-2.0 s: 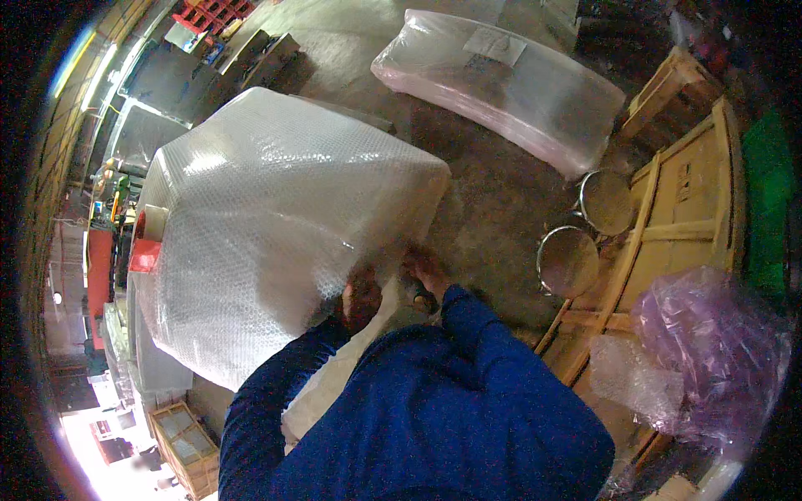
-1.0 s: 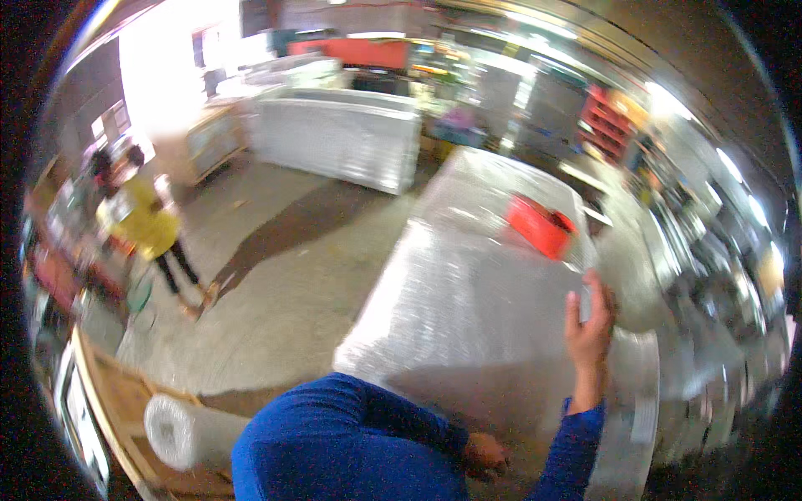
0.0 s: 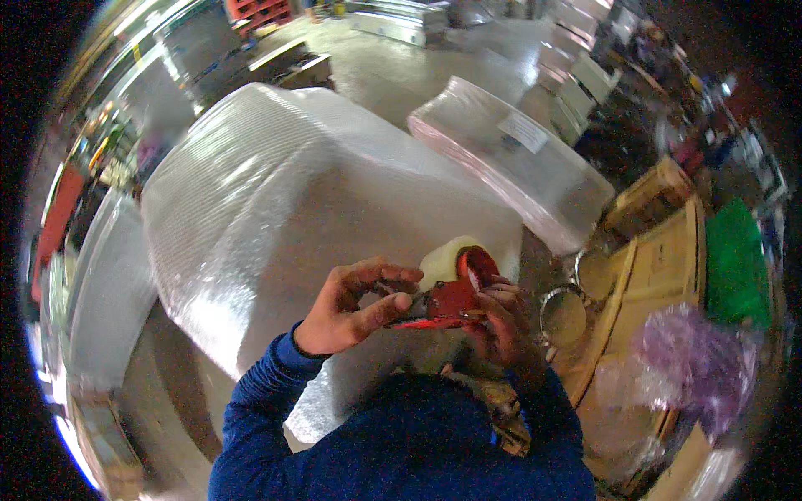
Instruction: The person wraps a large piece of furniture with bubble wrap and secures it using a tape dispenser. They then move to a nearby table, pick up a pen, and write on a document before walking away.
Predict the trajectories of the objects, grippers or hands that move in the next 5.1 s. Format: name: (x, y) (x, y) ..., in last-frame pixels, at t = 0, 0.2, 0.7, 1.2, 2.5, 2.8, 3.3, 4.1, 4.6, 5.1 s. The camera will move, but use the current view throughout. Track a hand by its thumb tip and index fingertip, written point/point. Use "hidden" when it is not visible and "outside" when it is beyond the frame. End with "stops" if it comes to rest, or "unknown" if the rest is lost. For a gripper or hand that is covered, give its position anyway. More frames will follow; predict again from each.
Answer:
red tape dispenser with tape roll: (449, 292) (484, 310) (506, 324) (467, 322) (531, 391) (532, 375) (516, 322) (451, 313) (465, 322) (493, 338)
left hand: (403, 300)/(412, 277) (468, 284)/(466, 285) (513, 292)/(504, 301) (509, 230)/(507, 225) (511, 327)/(503, 343) (509, 311)/(501, 330) (507, 264)/(500, 265) (464, 283)/(468, 274) (445, 291)/(442, 284) (478, 312)/(463, 316)
right hand: (465, 322)/(472, 295) (491, 334)/(511, 308) (508, 350)/(524, 326) (472, 333)/(479, 316) (526, 416)/(545, 380) (529, 404)/(545, 366) (514, 345)/(526, 319) (453, 326)/(457, 305) (452, 331)/(450, 319) (491, 353)/(503, 333)

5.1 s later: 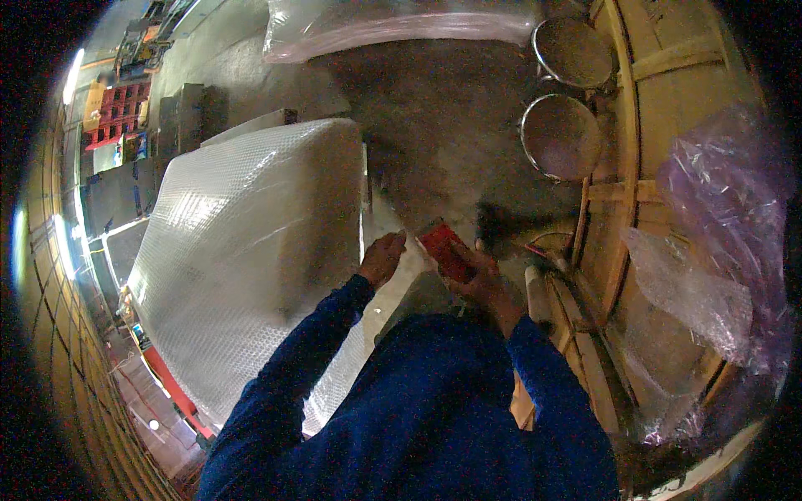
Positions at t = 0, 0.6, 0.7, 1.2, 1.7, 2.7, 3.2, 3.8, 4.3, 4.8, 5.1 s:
red tape dispenser with tape roll: (446, 252) (404, 271) (382, 293) (375, 310) (380, 351) (392, 344) (358, 334) (366, 399) (373, 422) (396, 396) (418, 385)
left hand: (405, 238)/(403, 243) (365, 221)/(363, 220) (342, 208)/(340, 201) (339, 256)/(336, 240) (361, 305)/(354, 287) (360, 300)/(358, 285) (342, 226)/(346, 208) (328, 350)/(328, 341) (344, 397)/(345, 388) (345, 414)/(350, 403) (324, 427)/(320, 424)
right hand: (446, 279)/(450, 244) (408, 309)/(405, 269) (387, 305)/(383, 275) (378, 323)/(372, 304) (378, 353)/(371, 347) (396, 370)/(394, 341) (358, 337)/(351, 319) (368, 402)/(360, 387) (369, 427)/(356, 415) (398, 400)/(387, 392) (413, 391)/(417, 379)

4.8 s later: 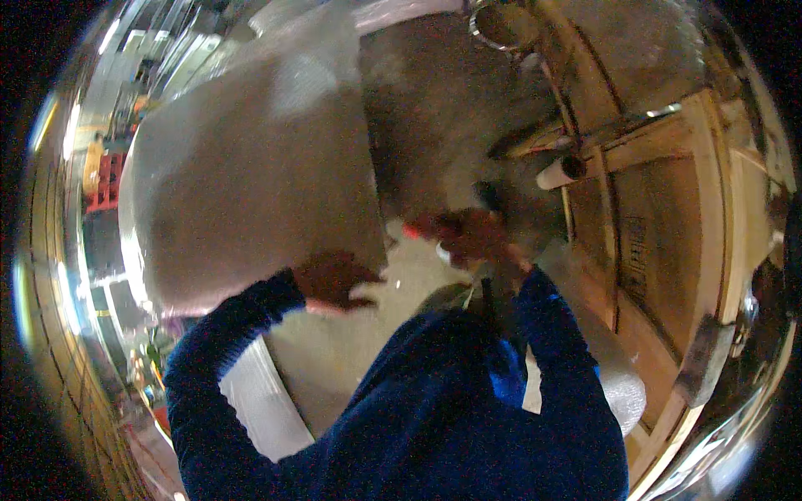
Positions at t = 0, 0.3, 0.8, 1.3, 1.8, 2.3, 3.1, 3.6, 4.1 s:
red tape dispenser with tape roll: (439, 233) (463, 208) (458, 249) (466, 246) (425, 244) (426, 174) (376, 112) (389, 171) (418, 305)
left hand: (364, 295)/(372, 279) (329, 317)/(324, 320) (355, 295)/(346, 298) (365, 297)/(365, 291) (338, 294)/(360, 276) (378, 156)/(388, 164) (353, 66)/(356, 59) (358, 138)/(363, 123) (356, 312)/(360, 287)
right hand: (442, 234)/(423, 235) (460, 216)/(459, 205) (465, 259)/(459, 247) (471, 254)/(464, 226) (441, 263)/(428, 247) (454, 170)/(450, 178) (372, 104)/(369, 107) (395, 165)/(391, 167) (414, 299)/(397, 296)

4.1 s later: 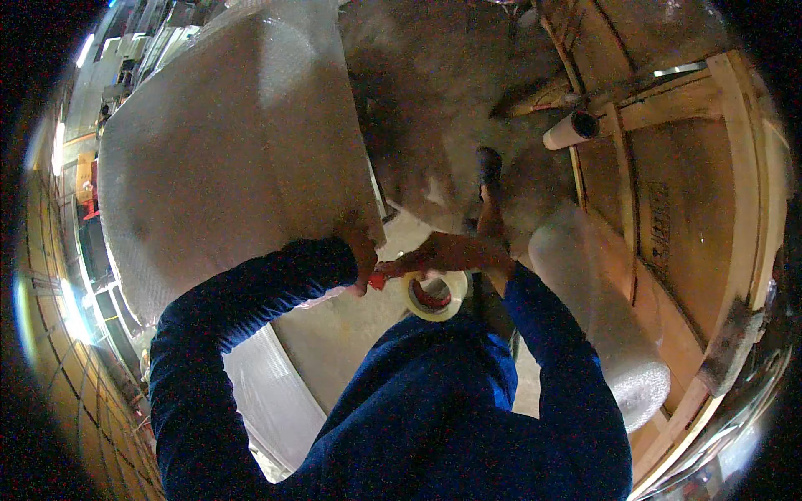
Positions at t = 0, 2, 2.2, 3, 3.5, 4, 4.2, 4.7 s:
red tape dispenser with tape roll: (422, 283) (371, 67) (379, 104) (421, 274) (427, 206) (409, 227) (375, 128) (379, 99)
left hand: (355, 294)/(358, 265) (340, 54)/(337, 40) (341, 68)/(341, 53) (373, 250)/(378, 230) (366, 306)/(367, 292) (243, 272)/(236, 260) (250, 286)/(238, 283) (272, 294)/(253, 302)
right hand: (417, 277)/(398, 274) (377, 54)/(373, 58) (390, 97)/(385, 101) (413, 256)/(406, 264) (427, 224)/(431, 206) (403, 228)/(401, 229) (378, 126)/(384, 123) (370, 91)/(380, 88)

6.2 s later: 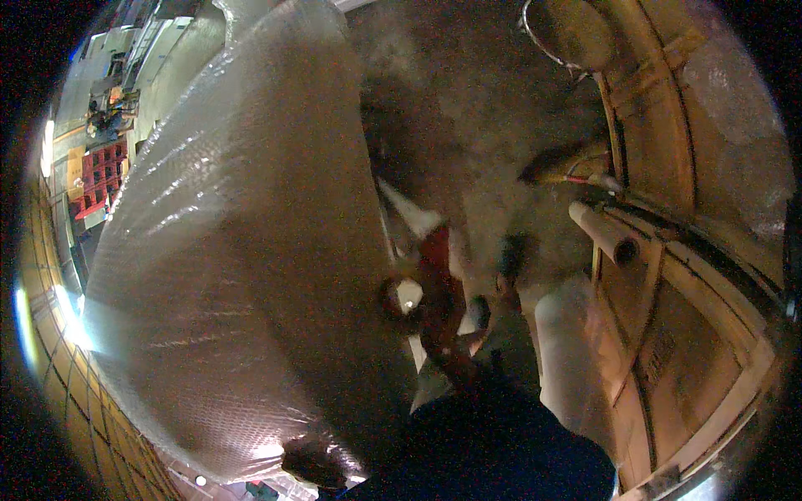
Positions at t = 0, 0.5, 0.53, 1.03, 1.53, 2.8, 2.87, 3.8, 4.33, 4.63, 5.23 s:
red tape dispenser with tape roll: (422, 276) (428, 227) (426, 204) (416, 161) (429, 263) (440, 385) (440, 388) (397, 419) (398, 440) (320, 422) (210, 352)
left hand: (302, 435)/(294, 440) (305, 436)/(295, 438) (306, 436)/(295, 438) (316, 430)/(299, 430) (306, 444)/(282, 444) (370, 482)/(360, 477) (369, 495)/outside outside (271, 419)/(261, 413) (201, 362)/(183, 358) (199, 343)/(205, 338)
right hand: (396, 264)/(410, 239) (425, 220)/(433, 202) (423, 205)/(432, 188) (410, 167)/(427, 146) (405, 258)/(427, 226) (437, 401)/(455, 384) (429, 403)/(446, 387) (398, 431)/(412, 419) (397, 447)/(402, 438) (317, 425)/(320, 417) (211, 361)/(213, 348)

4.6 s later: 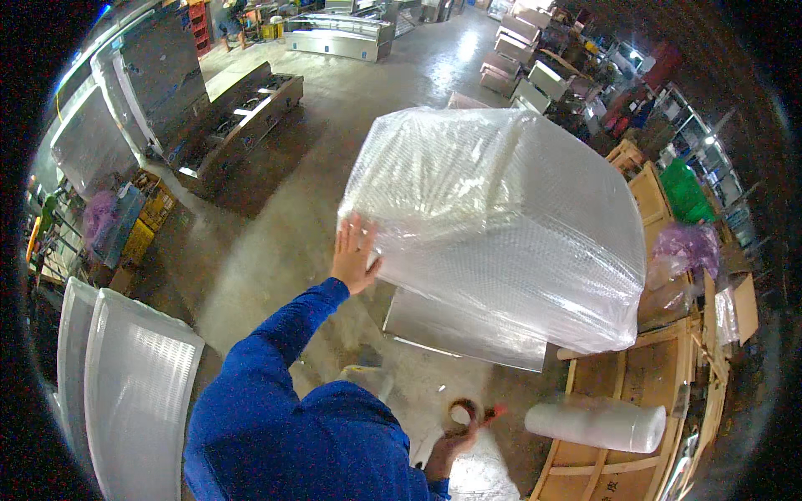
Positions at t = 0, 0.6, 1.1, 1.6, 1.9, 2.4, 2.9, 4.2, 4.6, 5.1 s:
red tape dispenser with tape roll: (472, 417) (307, 269) (310, 173) (339, 165) (334, 179) (337, 209) (325, 234) (363, 156) (380, 182) (370, 195)
left hand: (380, 255)/(374, 222) (270, 245)/(278, 252) (304, 160)/(308, 166) (362, 151)/(360, 155) (389, 160)/(389, 161) (396, 184)/(423, 177) (379, 225)/(376, 237) (405, 144)/(409, 147) (414, 151)/(427, 147) (414, 155)/(424, 159)
right hand: (467, 421)/(469, 413) (301, 277)/(322, 269) (295, 188)/(320, 182) (314, 170)/(346, 168) (318, 171)/(335, 172) (323, 198)/(339, 208) (341, 216)/(341, 223) (351, 153)/(364, 149) (366, 180)/(380, 177) (359, 188)/(374, 191)

